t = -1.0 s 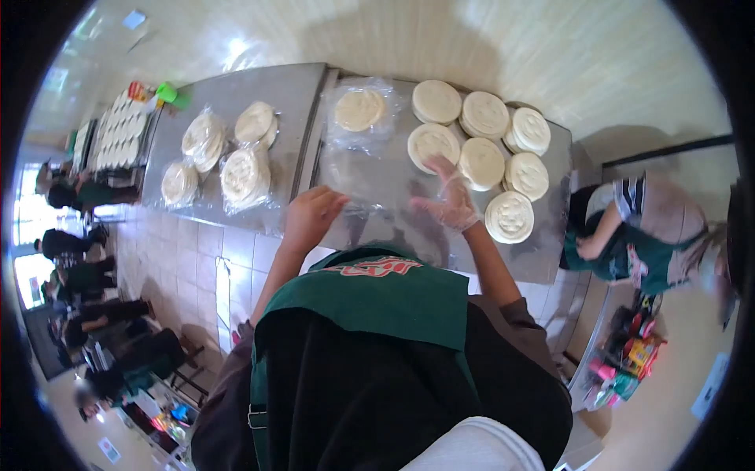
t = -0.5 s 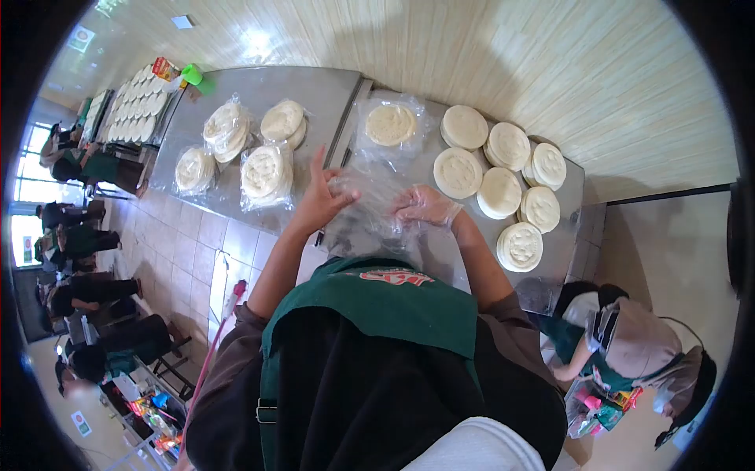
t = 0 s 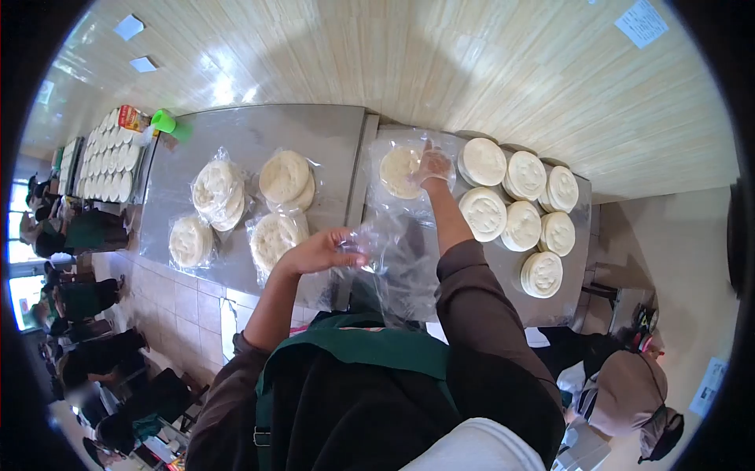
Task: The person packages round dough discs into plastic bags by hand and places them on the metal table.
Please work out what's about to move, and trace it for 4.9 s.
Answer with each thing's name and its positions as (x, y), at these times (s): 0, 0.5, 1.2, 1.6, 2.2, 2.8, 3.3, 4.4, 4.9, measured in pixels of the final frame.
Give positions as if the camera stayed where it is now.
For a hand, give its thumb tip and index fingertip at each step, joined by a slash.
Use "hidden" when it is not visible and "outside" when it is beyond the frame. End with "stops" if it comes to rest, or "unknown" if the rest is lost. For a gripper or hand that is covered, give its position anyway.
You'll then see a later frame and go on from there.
empty clear plastic bag: (395, 257) (405, 158) (409, 166) hidden hidden hidden hidden hidden hidden
flat yellowish dough disc: (402, 172) (407, 179) (477, 172) (413, 173) stops
bagged stack of dough discs: (277, 240) (277, 240) (277, 240) (277, 240) (276, 245) (391, 268) stops
short pile of bagged dough discs: (287, 180) (287, 180) (287, 180) (287, 180) (287, 180) (287, 180) (285, 180) (265, 209) (230, 170)
tall pile of bagged dough discs: (219, 193) (219, 193) (219, 193) (219, 193) (219, 193) (219, 193) (219, 193) (216, 193) (232, 210)
left hand: (362, 257)/(366, 249) (377, 158)/(380, 159) (391, 164)/(385, 165) (373, 178)/(368, 177) (256, 234)/(243, 237) (383, 261)/(355, 254) (284, 182)/(260, 195) (188, 214)/(203, 204) (198, 166)/(219, 170)
right hand: (407, 174)/(427, 150) (413, 168)/(428, 154) (497, 182)/(502, 174) (422, 172)/(437, 172) (291, 242)/(311, 234) (403, 262)/(396, 258) (419, 269)/(443, 265) (257, 203)/(262, 194) (217, 176)/(227, 181)

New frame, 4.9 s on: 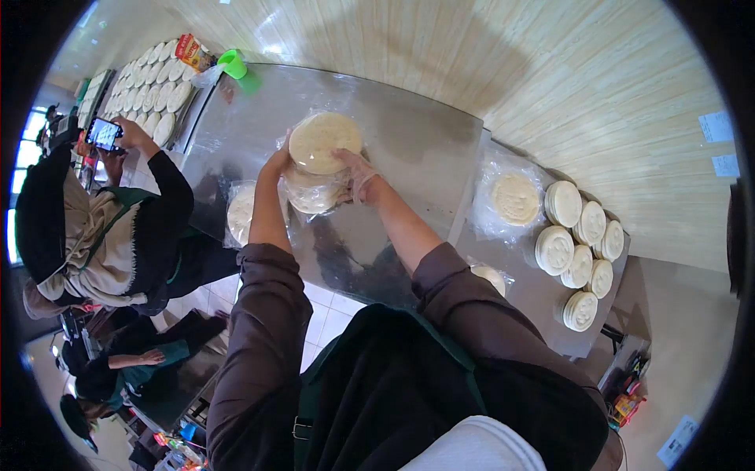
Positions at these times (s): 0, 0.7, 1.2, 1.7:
bagged stack of dough discs: (487, 280) (487, 280) (487, 280) (475, 293)
short pile of bagged dough discs: (324, 144) (428, 222) stops
tall pile of bagged dough discs: (314, 188) (406, 255) (407, 258) (410, 260)
bagged stack of white dough discs: (242, 214) (242, 214) (264, 220) (286, 226)
left hand: (285, 129)/(305, 138) (380, 206)/(372, 204) (254, 192)/(242, 202) (285, 211)/(264, 217)
right hand: (332, 153)/(331, 159) (437, 244)/(437, 232) (444, 250)/(451, 234) (497, 270)/(495, 265)

